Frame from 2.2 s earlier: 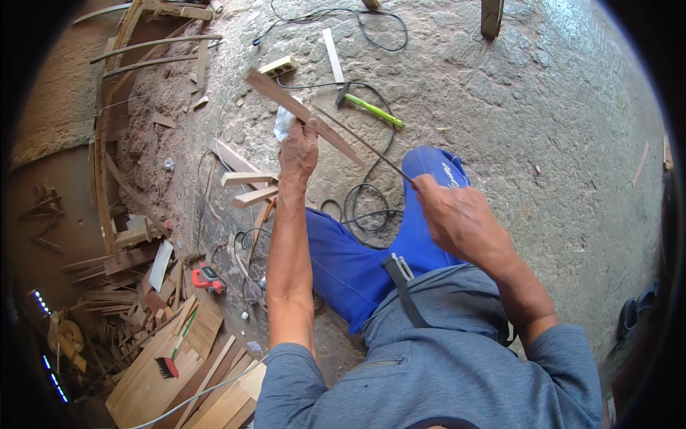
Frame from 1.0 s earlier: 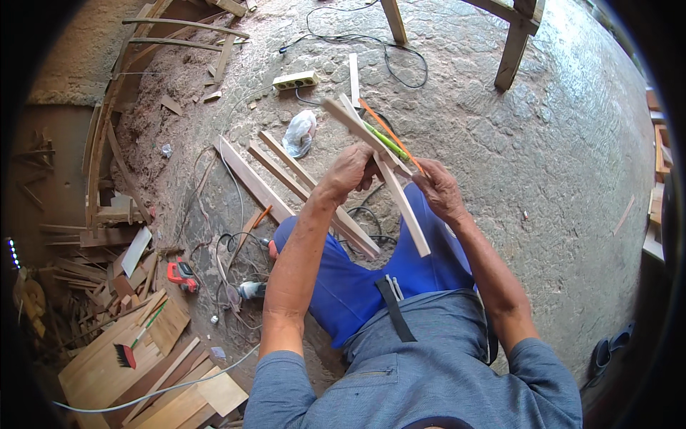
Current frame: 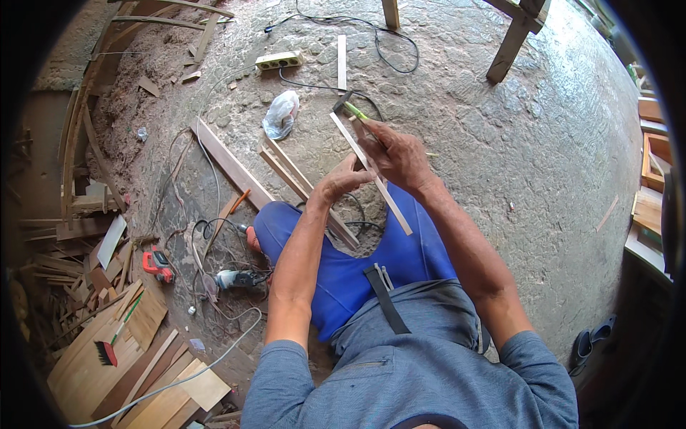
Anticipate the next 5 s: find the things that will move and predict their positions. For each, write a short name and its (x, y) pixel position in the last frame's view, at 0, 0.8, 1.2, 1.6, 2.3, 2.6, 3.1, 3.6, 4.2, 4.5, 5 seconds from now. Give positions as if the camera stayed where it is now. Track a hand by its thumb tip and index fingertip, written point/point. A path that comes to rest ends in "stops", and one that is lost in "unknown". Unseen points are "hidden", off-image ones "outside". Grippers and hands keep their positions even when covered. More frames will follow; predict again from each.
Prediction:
wooden frame with X-shaped ends: (367, 166) (354, 152) (360, 153) (362, 153) (361, 153) (362, 153) (360, 152) (358, 151) (367, 155) stops
long thin metal file: (354, 124) (363, 102) (377, 167) (375, 168) (371, 164) (366, 162) (372, 168) (378, 174) (379, 174) (375, 169) (374, 170)
left hand: (372, 175)/(372, 163) (361, 167)/(355, 153) (366, 167)/(359, 152) (365, 167)/(360, 153) (368, 169)/(361, 152) (369, 168)/(361, 150) (365, 168)/(356, 153) (357, 168)/(355, 154) (362, 170)/(359, 163) stops
right hand: (364, 140)/(365, 123) (385, 161)/(387, 135) (408, 227)/(403, 195) (405, 222)/(399, 189) (400, 210)/(396, 191) (396, 212)/(392, 189) (406, 224)/(401, 191) (410, 222)/(411, 212) (407, 223)/(403, 192) (409, 226)/(404, 195) (405, 221)/(399, 191)

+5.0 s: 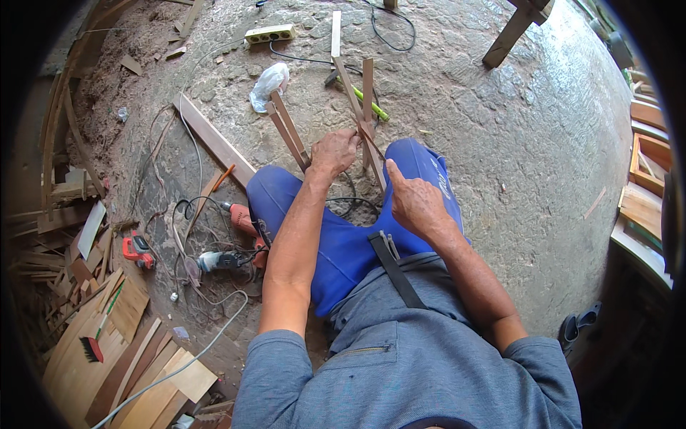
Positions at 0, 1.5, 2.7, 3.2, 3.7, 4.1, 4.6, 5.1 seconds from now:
wooden frame with X-shaped ends: (364, 129) (356, 127) (354, 127) (349, 127) (334, 123) (339, 122) (338, 129) (352, 133)
long thin metal file: (371, 142) (366, 146) (367, 145) (370, 145) (372, 150) (372, 155) (377, 163) (383, 164)
left hand: (357, 139)/(352, 141) (346, 134)/(345, 138) (345, 133)/(344, 138) (342, 134)/(339, 137) (333, 135)/(323, 122) (335, 119)/(332, 110) (308, 88)/(295, 80) (337, 93)/(309, 76)
right hand: (403, 195)/(396, 164) (399, 196)/(390, 166) (396, 191)/(387, 161) (400, 194)/(392, 162) (407, 206)/(399, 172) (412, 212)/(400, 178) (416, 224)/(405, 190) (418, 228)/(410, 192)

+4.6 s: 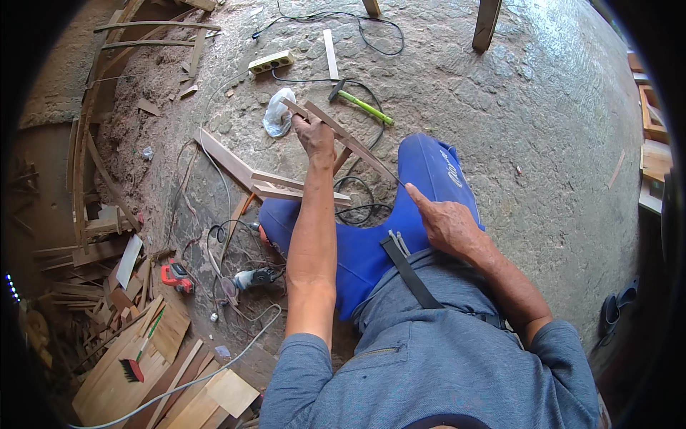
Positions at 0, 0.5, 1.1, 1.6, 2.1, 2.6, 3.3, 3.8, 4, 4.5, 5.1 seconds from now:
wooden frame with X-shaped ends: (345, 140) (357, 142) (365, 153) (366, 153) (367, 152) (369, 151) (358, 141) (303, 116) (329, 114) (376, 142) (388, 145)
long thin metal file: (381, 165) (385, 165) (396, 179) (386, 167) (385, 170) (387, 169) (386, 154) (353, 125) (364, 140) (381, 152) (388, 152)
left hand: (309, 107)/(297, 102) (335, 107)/(307, 96) (360, 151)/(346, 134) (361, 147)/(351, 140) (365, 148)/(349, 138) (341, 125)/(339, 100) (350, 160)/(350, 149) (315, 137)/(312, 134) (329, 134)/(328, 125) (374, 158)/(371, 157) (382, 161)/(378, 160)
right hand: (427, 218)/(412, 187) (430, 222)/(417, 188) (437, 227)/(424, 194) (423, 208)/(412, 179) (422, 210)/(412, 182) (426, 211)/(413, 180) (434, 209)/(418, 175) (419, 206)/(410, 164) (416, 204)/(408, 168) (425, 205)/(414, 174) (428, 201)/(418, 171)

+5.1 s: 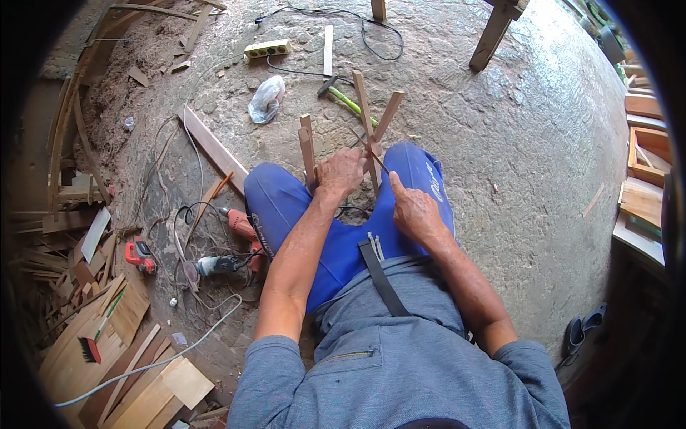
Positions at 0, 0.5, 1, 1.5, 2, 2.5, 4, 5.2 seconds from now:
wooden frame with X-shaped ends: (371, 146) (373, 147) (357, 138) (350, 138) (350, 141) (348, 139) (345, 148) (344, 147)
long thin metal file: (371, 152) (360, 136) (372, 157) (371, 158) (364, 162) (371, 160) (357, 162) (365, 167)
left hand: (363, 160)/(358, 159) (365, 162)/(366, 157) (351, 158)/(348, 153) (346, 158)/(342, 154) (345, 159)/(341, 154) (343, 159)/(339, 152) (308, 78)/(316, 85) (308, 80)/(314, 86)
right hand: (403, 205)/(398, 175) (392, 183)/(385, 157) (407, 209)/(399, 177) (403, 215)/(397, 181) (399, 217)/(391, 185) (404, 219)/(399, 185) (383, 198)/(385, 192) (391, 199)/(390, 191)

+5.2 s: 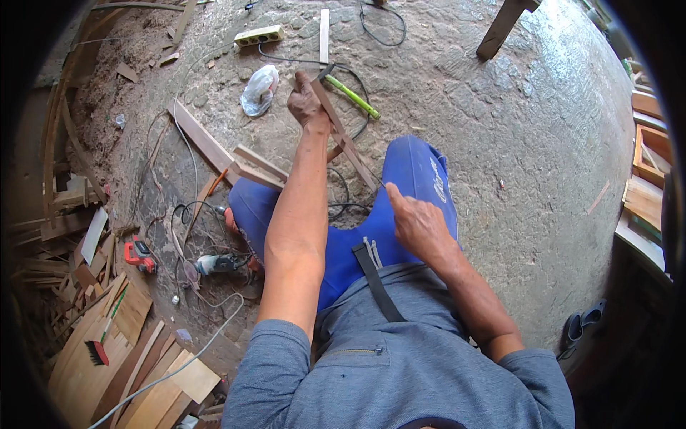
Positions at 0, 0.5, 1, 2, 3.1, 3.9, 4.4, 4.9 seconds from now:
long thin metal file: (367, 166) (343, 139) (331, 131) (346, 144) (351, 152) (362, 166) (350, 151) (333, 137)
left hand: (302, 71)/(310, 77) (299, 71)/(310, 86) (292, 71)/(304, 80) (297, 72)/(313, 89) (299, 76)/(317, 92) (300, 82)/(319, 94) stops
right hand: (394, 200)/(393, 192) (374, 177)/(371, 168) (365, 171)/(362, 161) (375, 179)/(370, 167) (380, 188)/(377, 176) (384, 187)/(383, 177) (380, 184)/(375, 173) (366, 170)/(357, 154)

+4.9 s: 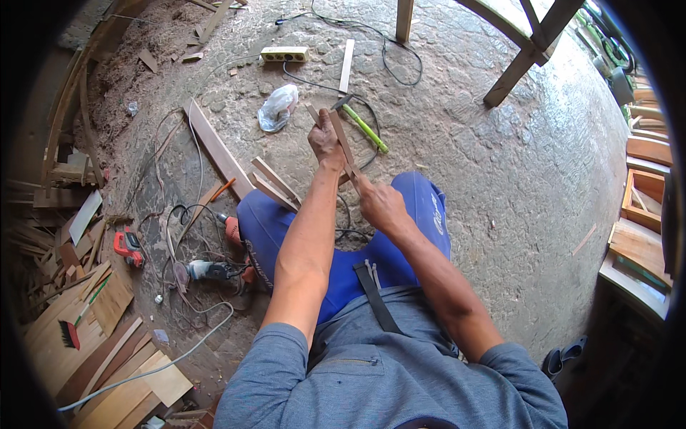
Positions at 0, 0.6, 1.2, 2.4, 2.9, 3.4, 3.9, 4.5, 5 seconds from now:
long thin metal file: (346, 164) (366, 188) (361, 181) (365, 189) (371, 197) (352, 166) (361, 177) (362, 178) (370, 191)
left hand: (323, 109)/(335, 125) (325, 109)/(340, 125) (319, 108)/(333, 123) (324, 108)/(338, 121) (327, 110)/(341, 124) (332, 110)/(344, 125) (330, 109)/(345, 124) (339, 111)/(347, 130) (326, 106)/(340, 121)
right hand: (372, 200)/(366, 183) (388, 218)/(385, 208) (383, 213)/(380, 200) (384, 215)/(386, 213) (389, 221)/(392, 221) (374, 200)/(375, 198) (378, 205)/(380, 204) (382, 207)/(382, 204) (393, 220)/(394, 218)

